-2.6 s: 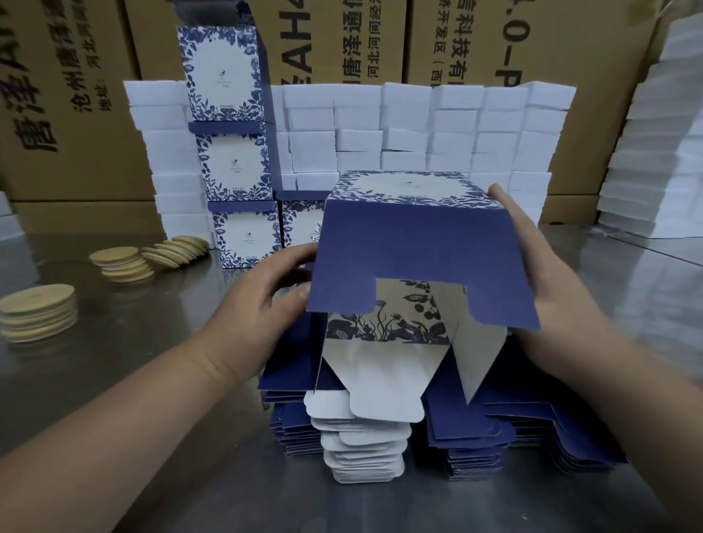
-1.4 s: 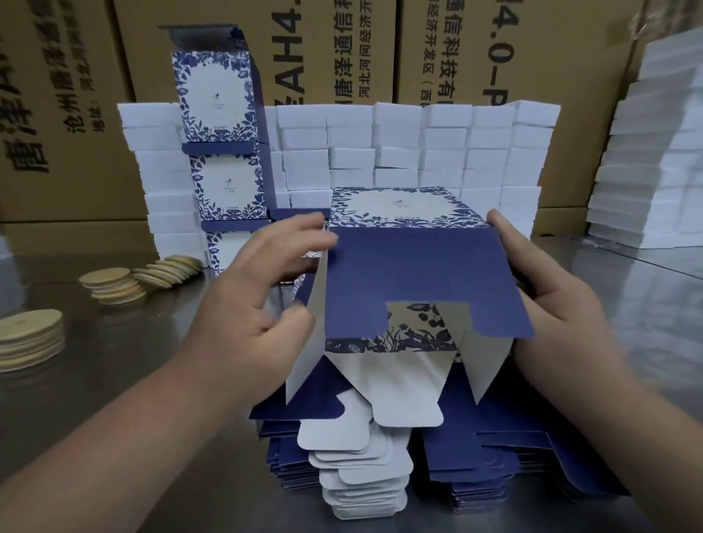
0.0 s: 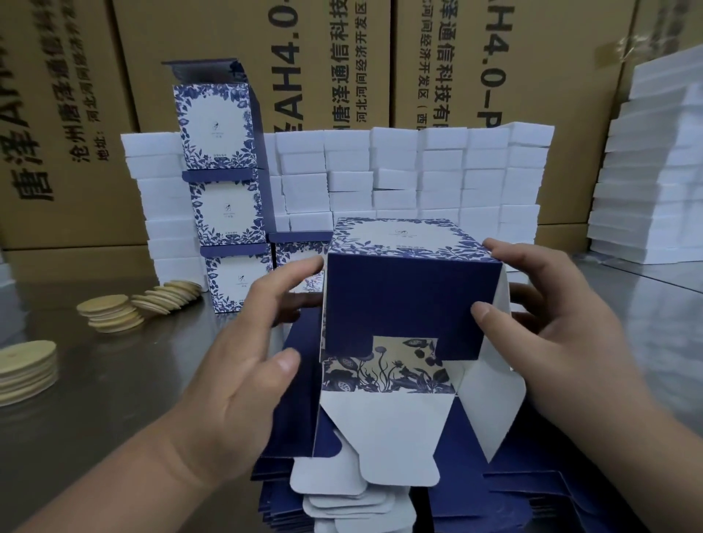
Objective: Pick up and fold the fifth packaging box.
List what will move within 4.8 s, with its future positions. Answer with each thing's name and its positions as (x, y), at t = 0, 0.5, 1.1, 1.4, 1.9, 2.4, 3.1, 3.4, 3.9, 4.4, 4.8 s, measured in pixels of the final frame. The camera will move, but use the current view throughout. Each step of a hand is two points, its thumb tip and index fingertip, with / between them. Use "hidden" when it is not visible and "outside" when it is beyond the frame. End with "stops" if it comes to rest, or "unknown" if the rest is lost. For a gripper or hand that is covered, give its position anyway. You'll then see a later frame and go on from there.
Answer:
navy and white floral packaging box: (406, 319) (403, 315) (408, 307) (400, 308) (390, 310) (390, 317) (379, 311) (392, 309) (417, 299) (387, 308) (394, 311)
left hand: (300, 343)/(341, 256) (331, 376)/(331, 264) (355, 418)/(377, 304) (343, 406)/(336, 334) (327, 348)/(305, 295) (366, 372)/(331, 305) (336, 357)/(320, 308) (359, 398)/(347, 374) (353, 415)/(380, 364) (360, 356)/(333, 337) (367, 334)/(357, 279)
right hand: (473, 304)/(490, 253) (475, 305)/(487, 252) (476, 307)/(488, 250) (467, 309)/(479, 264) (470, 309)/(470, 255) (461, 316)/(467, 263) (465, 351)/(465, 234) (420, 372)/(424, 249) (445, 340)/(463, 241) (434, 351)/(409, 295) (419, 347)/(427, 287)

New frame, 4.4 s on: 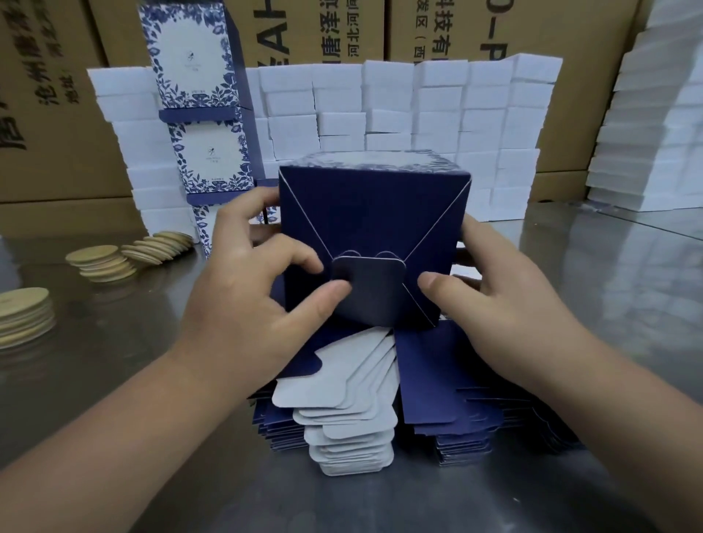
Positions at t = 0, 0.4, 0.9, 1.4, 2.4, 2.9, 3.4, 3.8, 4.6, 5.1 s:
navy and white floral packaging box: (373, 236) (381, 241) (374, 245) (371, 244) (370, 244) (373, 236) (381, 212) (371, 205) (372, 256) (364, 272)
left hand: (346, 283)/(320, 267) (353, 260)/(343, 208) (347, 268)/(343, 245) (350, 257)/(332, 255) (349, 257)/(326, 256) (341, 266)/(341, 244) (272, 248)/(308, 195) (295, 245)/(278, 188) (284, 181)/(327, 160) (270, 179)/(247, 137)
right hand: (418, 277)/(395, 222) (404, 274)/(416, 220) (400, 274)/(398, 247) (393, 271)/(405, 245) (393, 275)/(407, 249) (394, 272)/(402, 241) (485, 208)/(406, 209) (445, 279)/(446, 174) (458, 213)/(431, 158) (463, 189)/(433, 206)

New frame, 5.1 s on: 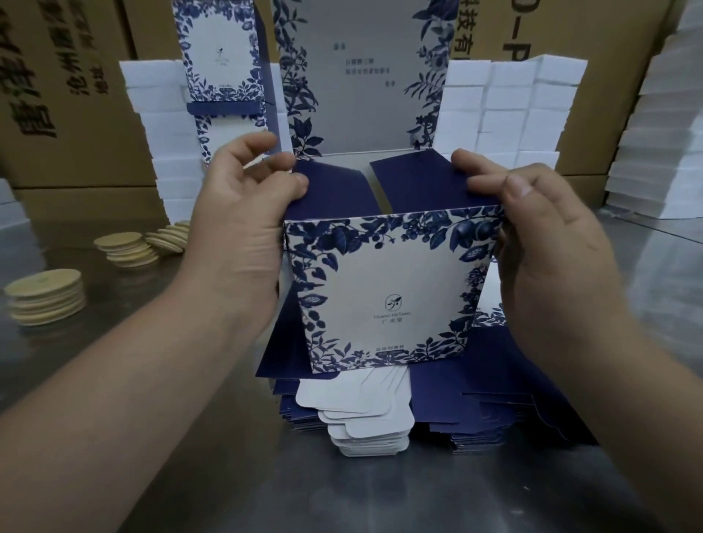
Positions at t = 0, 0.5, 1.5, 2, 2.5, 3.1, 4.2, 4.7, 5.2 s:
navy and white floral packaging box: (390, 264) (384, 267) (383, 260) (393, 256) (393, 245) (417, 241) (440, 227) (446, 235) (462, 216)
left hand: (302, 172)/(284, 132) (299, 185)/(290, 125) (298, 188)/(304, 164) (296, 159)/(347, 162) (342, 182)/(344, 175) (340, 207)/(351, 169) (416, 231)/(405, 196) (381, 209)/(405, 174) (388, 206)/(383, 116)
right hand: (491, 188)/(463, 202) (480, 200)/(460, 197) (456, 225)/(473, 174) (456, 232)/(443, 185) (418, 252)/(429, 149) (527, 195)/(505, 142) (483, 187)/(506, 118) (500, 196)/(542, 140) (530, 165)/(560, 124)

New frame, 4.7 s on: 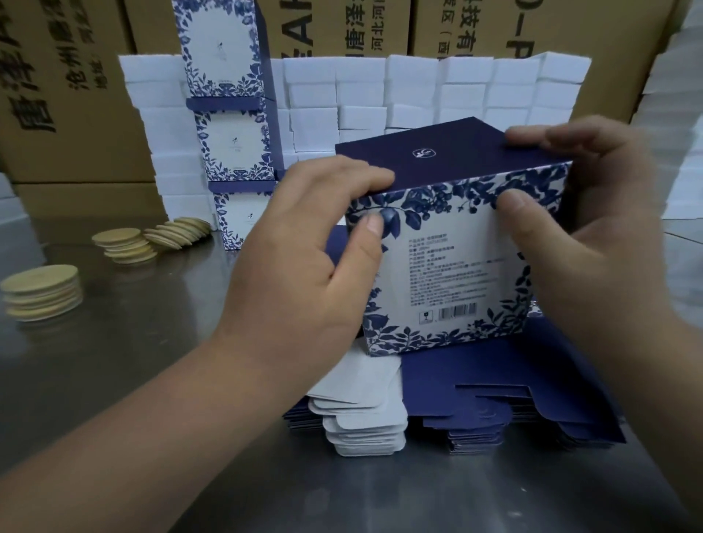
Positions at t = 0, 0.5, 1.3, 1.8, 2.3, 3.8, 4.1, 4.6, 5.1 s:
navy and white floral packaging box: (445, 233) (461, 213) (407, 250) (406, 253) (402, 253) (373, 239) (401, 193) (389, 209) (319, 211)
left hand: (378, 206)/(403, 170) (386, 202)/(380, 110) (339, 197)/(361, 183) (388, 208)/(389, 187) (410, 216)/(407, 181) (358, 182)/(252, 106) (289, 157)/(321, 136) (303, 205)/(264, 161) (351, 224)/(213, 141)
right hand: (500, 193)/(544, 136) (531, 162)/(562, 120) (453, 217)/(463, 157) (412, 233)/(444, 189) (407, 228)/(437, 208) (473, 198)/(439, 173) (498, 209)/(485, 183) (434, 252)/(435, 202) (387, 326)/(367, 266)

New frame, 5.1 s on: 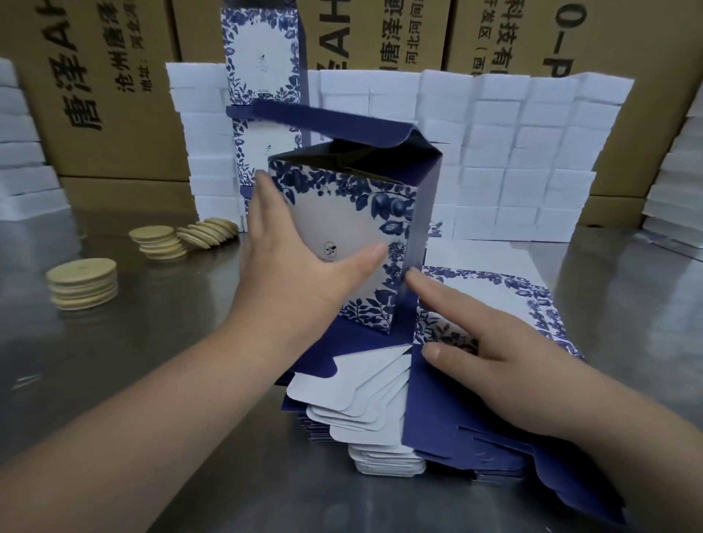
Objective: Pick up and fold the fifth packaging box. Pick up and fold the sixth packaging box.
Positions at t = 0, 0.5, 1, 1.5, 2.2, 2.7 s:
navy and white floral packaging box: (354, 229) (348, 227) (291, 101) (334, 129) (340, 148) (341, 146)
left hand: (386, 245)/(257, 155) (403, 266)/(282, 151) (336, 108)/(221, 39) (373, 138)/(313, 101) (358, 178)/(347, 170) (348, 172)/(348, 180)
right hand: (414, 347)/(401, 288) (405, 374)/(390, 296) (394, 378)/(380, 326) (401, 309)/(371, 326) (406, 304)/(370, 337) (410, 310)/(380, 359)

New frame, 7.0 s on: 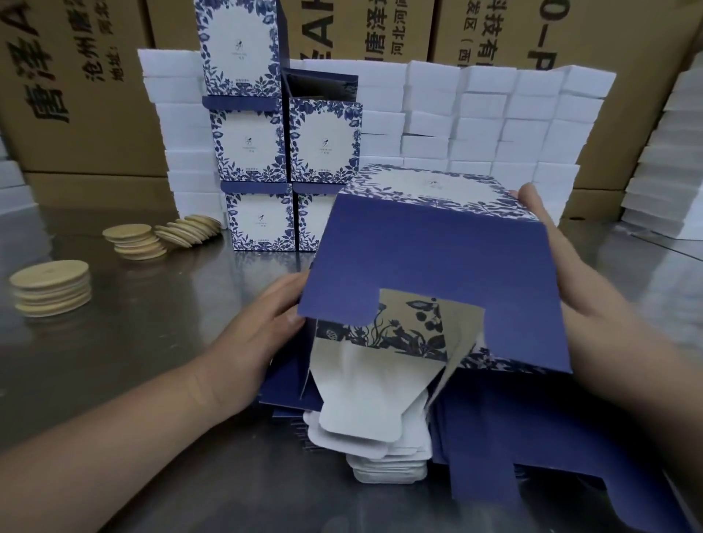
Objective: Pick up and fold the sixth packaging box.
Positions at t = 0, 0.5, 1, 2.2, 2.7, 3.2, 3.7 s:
navy and white floral packaging box: hidden hidden (404, 279) (398, 256) (389, 252) stops

